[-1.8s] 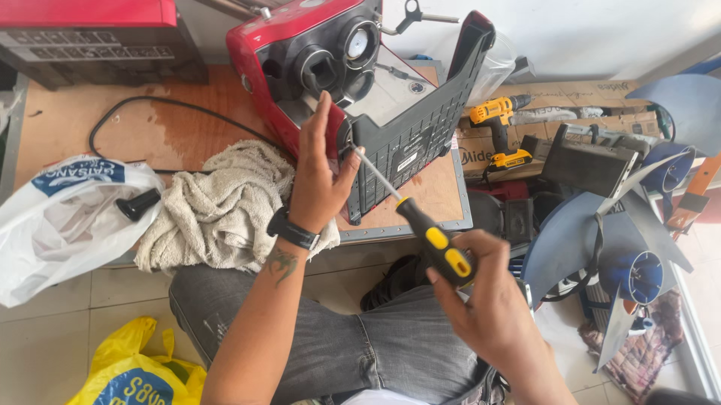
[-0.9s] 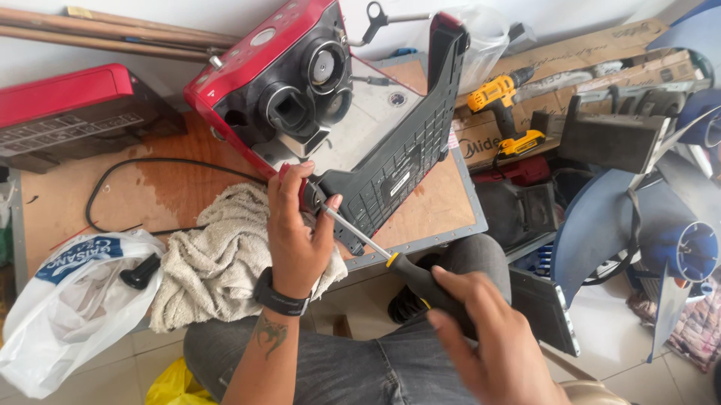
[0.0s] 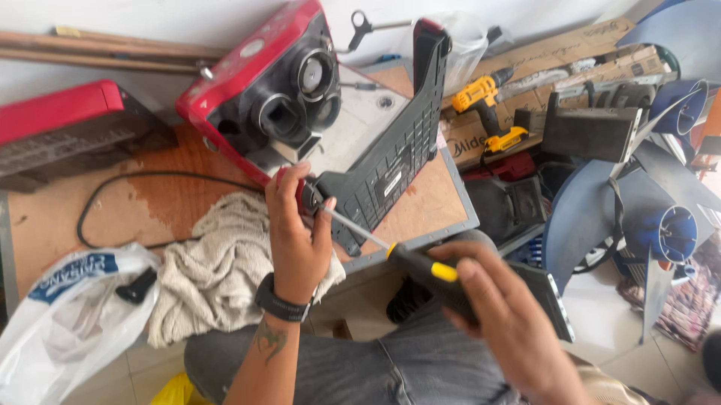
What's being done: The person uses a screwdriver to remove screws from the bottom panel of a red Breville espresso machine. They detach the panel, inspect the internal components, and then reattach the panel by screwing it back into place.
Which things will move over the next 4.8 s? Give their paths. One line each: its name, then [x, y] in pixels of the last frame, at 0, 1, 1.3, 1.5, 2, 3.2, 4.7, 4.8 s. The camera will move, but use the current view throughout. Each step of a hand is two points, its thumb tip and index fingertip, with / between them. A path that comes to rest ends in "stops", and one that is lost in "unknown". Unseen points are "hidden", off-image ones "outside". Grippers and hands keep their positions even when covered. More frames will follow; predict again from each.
black and yellow screwdriver: [406, 260] [387, 263] [393, 263] [393, 266] [408, 282] [393, 288] [383, 278] [378, 283]
red Breville espresso machine: [324, 124] [324, 124] [323, 124] [323, 124] [322, 122] [311, 126] [322, 136] [324, 139]
left hand: [332, 199]/[303, 162] [333, 196]/[283, 158] [331, 197]/[280, 159] [330, 197]/[279, 158] [329, 223]/[285, 181] [334, 220]/[298, 195] [304, 213]/[272, 186] [301, 218]/[277, 195]
right hand: [466, 267]/[446, 261] [409, 313]/[400, 266] [422, 286]/[406, 270] [427, 280]/[404, 269] [422, 316]/[418, 281] [402, 310]/[396, 287] [390, 309]/[389, 280] [387, 312]/[386, 281]

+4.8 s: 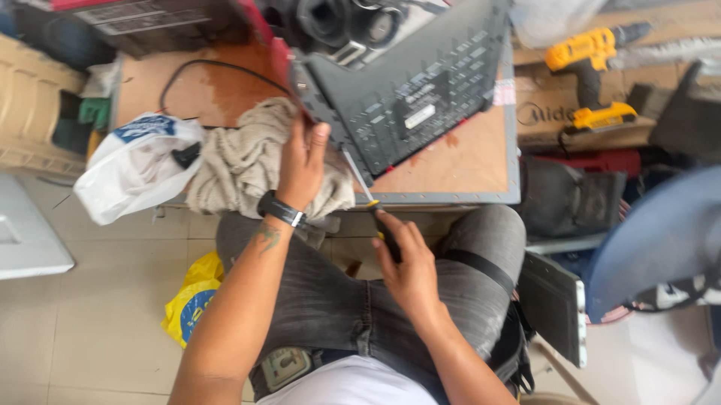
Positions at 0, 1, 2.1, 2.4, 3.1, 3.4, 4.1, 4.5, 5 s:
black and yellow screwdriver: [376, 210] [273, 234] [323, 242] [381, 243] [402, 226] [393, 220] [384, 211] [388, 203] [377, 211]
small metal screw: hidden hidden [285, 184] [342, 177] [345, 167] [343, 156] [339, 152] [354, 156] hidden
left hand: [321, 126]/[309, 102] [176, 178]/[158, 150] [274, 184]/[288, 179] [331, 177]/[345, 175] [337, 166]/[347, 166] [339, 161]/[350, 160] [337, 157]/[349, 153] [351, 176]/[373, 165] [372, 191]/[382, 186]
right hand: [377, 241]/[384, 211] [275, 248]/[284, 231] [330, 273]/[334, 241] [385, 275]/[391, 244] [415, 262]/[410, 231] [398, 257]/[410, 227] [387, 250]/[396, 218] [391, 234]/[408, 206] [386, 254]/[392, 223]

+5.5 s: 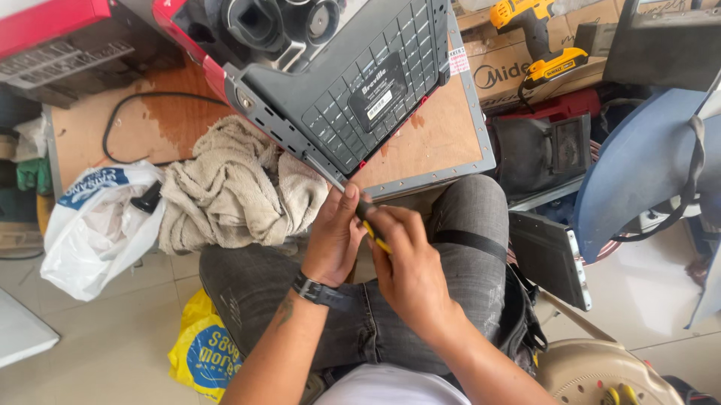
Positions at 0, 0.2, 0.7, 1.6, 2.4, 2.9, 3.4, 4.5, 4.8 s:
black and yellow screwdriver: [356, 200] [356, 203] [356, 206] [343, 206] [340, 202] [347, 201] [347, 198] [342, 199] [347, 196]
red Breville espresso machine: [313, 62] [313, 62] [313, 62] [313, 62] [313, 62] [313, 62] [313, 62] [304, 47] [308, 46]
left hand: [348, 195]/[362, 179] [348, 195]/[364, 187] [350, 192]/[362, 194] [337, 183]/[351, 176] [337, 177]/[348, 180] [340, 189]/[357, 187] [280, 153]/[232, 123] [287, 144]/[264, 116] [290, 142]/[270, 115]
right hand: [372, 244]/[373, 210] [370, 234]/[386, 202] [366, 256]/[376, 216] [353, 254]/[357, 209] [347, 248]/[360, 198] [362, 245]/[363, 204] [370, 249]/[368, 209] [365, 237]/[364, 194] [373, 220]/[371, 198]

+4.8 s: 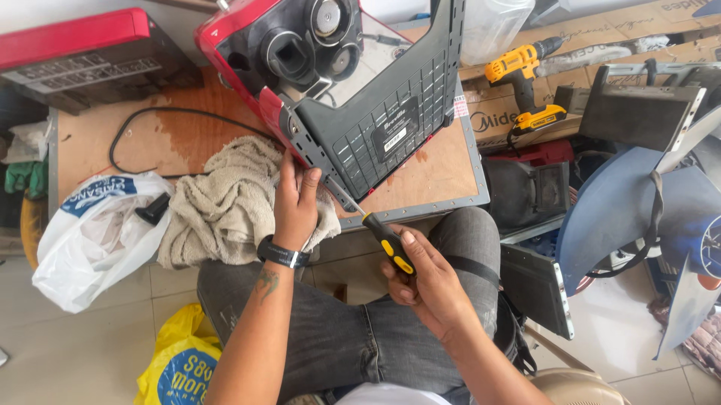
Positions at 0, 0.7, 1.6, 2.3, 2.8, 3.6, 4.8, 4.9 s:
black and yellow screwdriver: [371, 222] [366, 221] [434, 268] [458, 298] [470, 300] [449, 220] [419, 151] [419, 151]
red Breville espresso machine: [337, 85] [332, 89] [350, 98] [370, 128] [370, 135] [330, 85] [329, 64] [330, 63]
left hand: [317, 169]/[297, 143] [314, 171]/[294, 146] [310, 159]/[277, 134] [294, 145]/[270, 124] [300, 145]/[281, 122] [289, 150]/[248, 111] [278, 142]/[255, 98] [277, 141]/[254, 97]
right hand: [396, 246]/[390, 226] [379, 245]/[377, 213] [453, 285]/[427, 283] [459, 327]/[442, 304] [468, 327]/[450, 304] [432, 239]/[441, 226] outside [441, 4]/outside

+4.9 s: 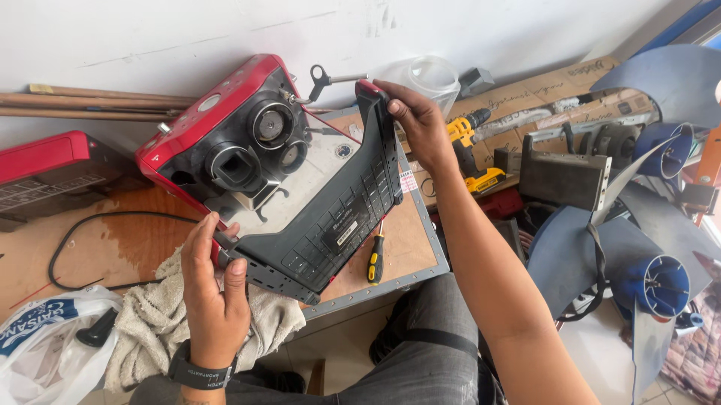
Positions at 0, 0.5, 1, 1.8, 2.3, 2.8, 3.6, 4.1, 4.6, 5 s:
left hand: [239, 257]/[211, 216] [240, 255]/[211, 215] [242, 259]/[202, 218] [241, 260]/[203, 218] [241, 259]/[203, 218] [242, 257]/[200, 217] [241, 263]/[195, 222] [242, 261]/[192, 226] [242, 260]/[188, 225] [242, 259]/[186, 224]
right hand: [385, 102]/[375, 82] [388, 101]/[377, 83] [387, 112]/[393, 99] [393, 109]/[403, 104] [387, 107]/[394, 87] [392, 107]/[376, 84] [393, 103]/[375, 93] [387, 103]/[372, 90] [391, 118]/[380, 107] [391, 122]/[379, 111]

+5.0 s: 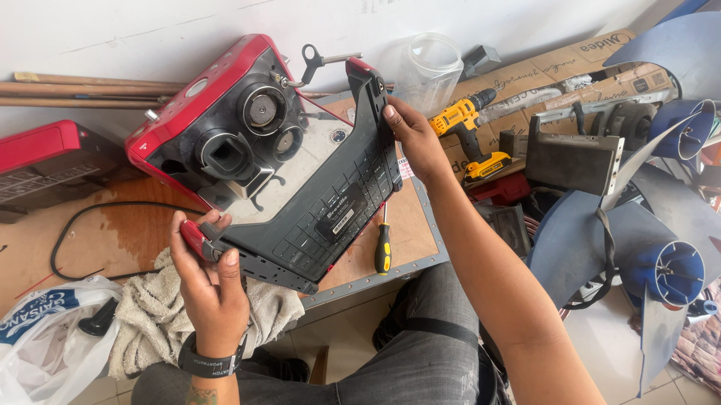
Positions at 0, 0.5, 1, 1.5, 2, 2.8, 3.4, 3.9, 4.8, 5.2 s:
red Breville espresso machine: [278, 165] [293, 164] [330, 147] [308, 157] [308, 155] [294, 167] [292, 157] [281, 160] stops
small black rubber foot: hidden [378, 100] [381, 73] [376, 77] [407, 84] [430, 136] [418, 122] [411, 120] [390, 102] [380, 80]
left hand: [233, 249]/[177, 214] [230, 249]/[174, 213] [236, 245]/[173, 221] [235, 245]/[174, 220] [237, 246]/[173, 220] [219, 248]/[159, 219] [218, 258]/[154, 229] [227, 270]/[154, 245] [222, 264]/[151, 242] [211, 256]/[148, 237]
right hand: [388, 109]/[377, 98] [387, 118]/[392, 99] [384, 81]/[396, 74] [378, 84]/[393, 74] [409, 88]/[410, 85] [444, 136]/[431, 133] [429, 127]/[410, 114] [424, 121]/[404, 120] [393, 111]/[394, 101] [382, 85]/[391, 79]

